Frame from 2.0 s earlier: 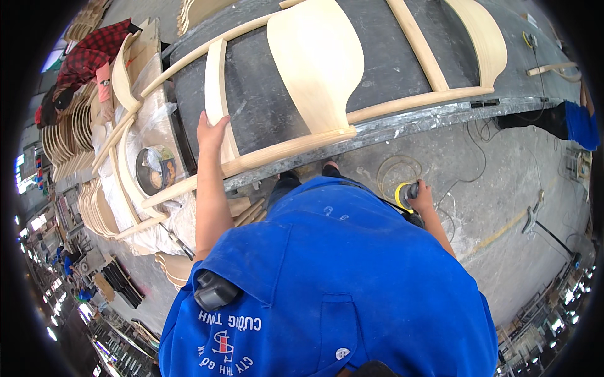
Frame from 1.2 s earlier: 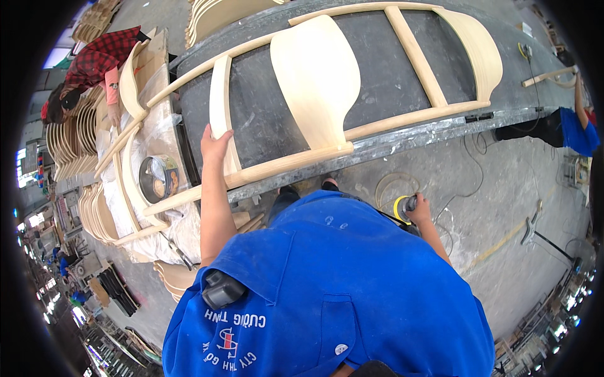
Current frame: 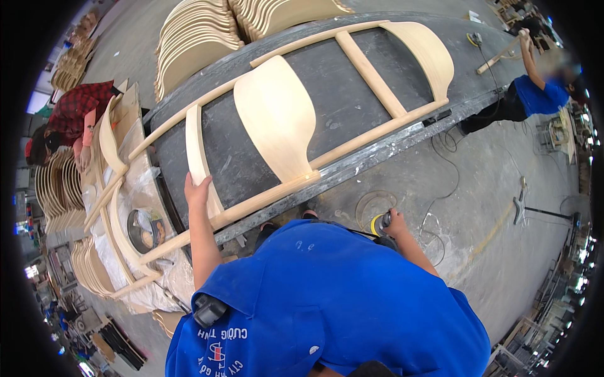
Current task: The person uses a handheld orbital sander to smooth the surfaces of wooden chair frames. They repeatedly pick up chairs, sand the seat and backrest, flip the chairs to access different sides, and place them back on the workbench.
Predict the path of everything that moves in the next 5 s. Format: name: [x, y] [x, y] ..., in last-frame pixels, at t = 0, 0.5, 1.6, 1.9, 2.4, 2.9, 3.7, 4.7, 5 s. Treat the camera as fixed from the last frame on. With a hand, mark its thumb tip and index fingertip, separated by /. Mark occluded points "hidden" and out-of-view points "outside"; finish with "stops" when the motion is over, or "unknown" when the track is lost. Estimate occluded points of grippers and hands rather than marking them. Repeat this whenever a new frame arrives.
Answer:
light wooden chair back frame: [196, 158] [196, 158] [207, 161] [208, 156] [209, 150] [211, 150] hidden [222, 146] [224, 145]
orbital sander with yellow pad: [382, 223] [382, 223] [389, 221] [389, 219] [360, 140] [287, 88] [312, 121] [296, 81] [320, 113]
left hand: [210, 177]/[189, 173] [210, 177]/[190, 173] [222, 179]/[199, 175] [225, 176]/[202, 172] [226, 166]/[206, 159] [227, 166]/[211, 156] unknown
right hand: [383, 231]/[390, 209] [383, 232]/[389, 210] [387, 231]/[394, 209] [390, 228]/[395, 206] [368, 147]/[362, 115] [293, 87]/[276, 71] [326, 131]/[306, 112] [305, 85]/[292, 65] [331, 127]/[318, 102]

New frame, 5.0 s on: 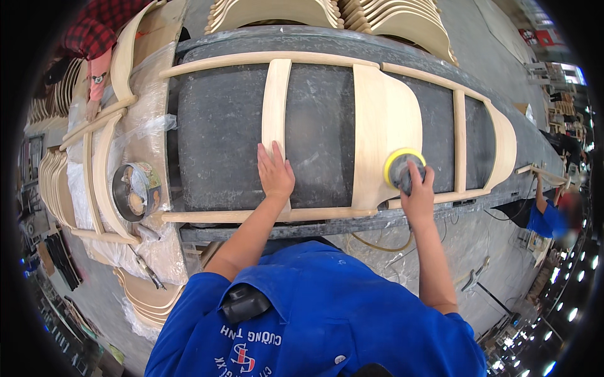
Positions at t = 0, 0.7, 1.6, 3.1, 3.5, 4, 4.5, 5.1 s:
light wooden chair back frame: [274, 130] [284, 139] [295, 132] [304, 129] [306, 128] [309, 123] [312, 136] [317, 139]
orbital sander with yellow pad: [405, 171] [379, 231] [296, 185] [301, 185] [308, 178] [302, 145] [317, 84] [322, 79]
left hand: [285, 162]/[273, 142] [239, 196]/[234, 198] [234, 195]/[230, 191] [244, 191]/[239, 185] [247, 194]/[243, 187] [252, 198]/[248, 192] [257, 201]/[254, 193] [262, 201]/[259, 192]
right hand: [405, 189]/[411, 162] [382, 244]/[389, 217] [311, 196]/[284, 188] [314, 197]/[290, 183] [301, 197]/[284, 184] [313, 160]/[297, 137] [321, 91]/[320, 64] [326, 84]/[324, 59]

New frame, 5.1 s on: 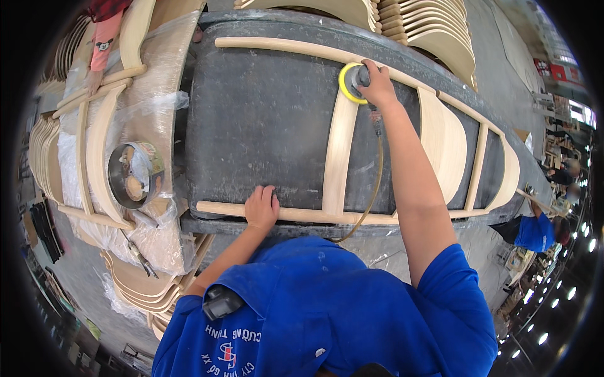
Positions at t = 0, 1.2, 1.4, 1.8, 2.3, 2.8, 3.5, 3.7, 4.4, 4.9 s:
light wooden chair back frame: [339, 141] [346, 136] [347, 136] [341, 125] [331, 125] [333, 125] [357, 132] [365, 107] [374, 109] [380, 114]
orbital sander with yellow pad: [357, 82] [416, 141] [401, 204] [403, 260] [436, 212] [418, 232] [413, 262] [420, 257] [410, 247] [391, 207]
left hand: [274, 198]/[272, 188] [329, 221]/[339, 209] [332, 199]/[336, 183] [350, 137]/[326, 112] [344, 132]/[324, 107] [349, 129]/[327, 108] [373, 115]/[357, 114] [379, 104]/[365, 96] [391, 119]/[369, 90] [398, 128]/[378, 99]
right hand: [359, 88]/[363, 62] [405, 155]/[434, 141] [399, 216]/[422, 193] [400, 269]/[415, 253] [427, 225]/[440, 212] [412, 242]/[430, 231] [407, 269]/[426, 261] [413, 264]/[432, 258] [403, 255]/[421, 245] [393, 212]/[395, 194]

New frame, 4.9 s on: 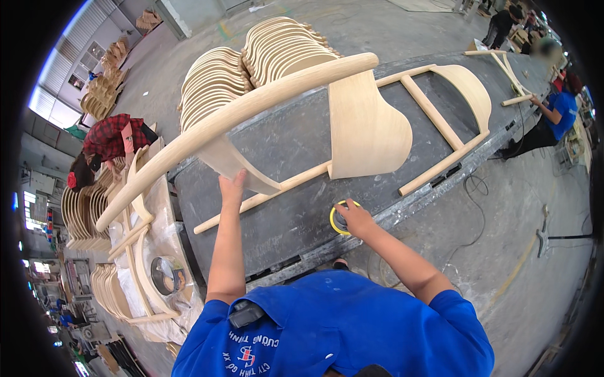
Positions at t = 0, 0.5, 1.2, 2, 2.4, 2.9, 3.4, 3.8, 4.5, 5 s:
light wooden chair back frame: [236, 170] [240, 163] [324, 135] [331, 153] [321, 129] [285, 138] [266, 146] [263, 156] [237, 150] [266, 122]
orbital sander with yellow pad: [343, 218] [342, 222] [429, 130] [396, 170] [353, 216] [350, 210] [344, 203] [341, 204] [374, 213] [374, 213]
left hand: [244, 168]/[237, 162] [244, 155]/[244, 132] [335, 144]/[325, 132] [350, 157]/[340, 129] [345, 122]/[334, 116] [300, 107]/[296, 108] [275, 127]/[274, 119] [272, 142]/[268, 134] [214, 128]/[214, 118] [174, 121]/[191, 100]
right hand: [351, 221]/[336, 206] [352, 229]/[338, 210] [409, 135]/[391, 110] [399, 179]/[379, 159] [367, 221]/[351, 204] [356, 216]/[347, 201] [351, 213]/[351, 189] [351, 211]/[359, 185] [451, 127]/[432, 115] [567, 94]/[521, 58]

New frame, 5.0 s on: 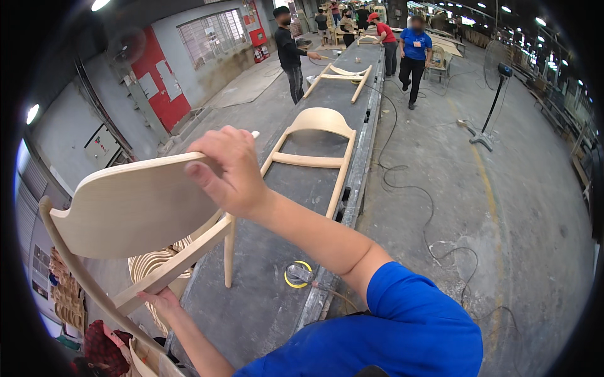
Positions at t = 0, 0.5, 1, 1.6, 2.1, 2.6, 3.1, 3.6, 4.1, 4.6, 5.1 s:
light wooden chair back frame: [175, 266] [172, 275] [175, 316] [172, 353] [170, 345] [167, 343] [158, 265] [161, 224] [162, 213] [172, 212] [167, 215]
left hand: [137, 295]/[140, 279] [133, 303]/[139, 295] [138, 345]/[143, 330] [157, 347]/[158, 331] [139, 347]/[146, 331] [98, 344]/[91, 319] [105, 239]/[95, 233] outside outside outside outside
right hand: [183, 169]/[194, 159] [153, 189]/[173, 179] [169, 293]/[184, 267] outside/[289, 345] [242, 374]/[252, 358] [191, 366]/[178, 349] [236, 140]/[238, 122] [194, 115]/[208, 92] [189, 105]/[204, 85] [203, 100]/[211, 80] unknown

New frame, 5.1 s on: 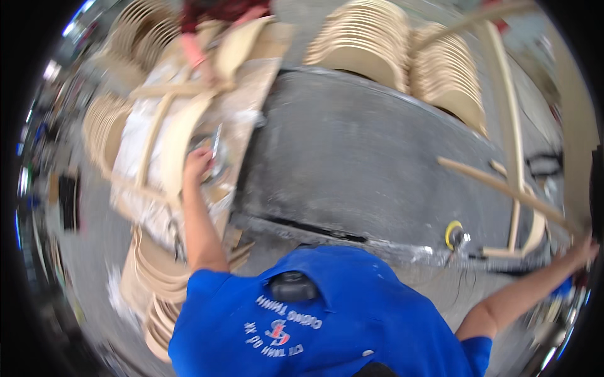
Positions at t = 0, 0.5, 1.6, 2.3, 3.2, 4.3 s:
light wooden chair back frame: [524, 129] [556, 178] [575, 233] [574, 238] [546, 156] [545, 149]
small metal scraper blade: [217, 141] [411, 200] hidden [522, 248] hidden [527, 250]
left hand: [212, 152]/[213, 155] [402, 201]/[400, 201] [483, 222]/[480, 221] [513, 236]/[513, 230] [546, 206]/[548, 196] [551, 161]/[549, 154]

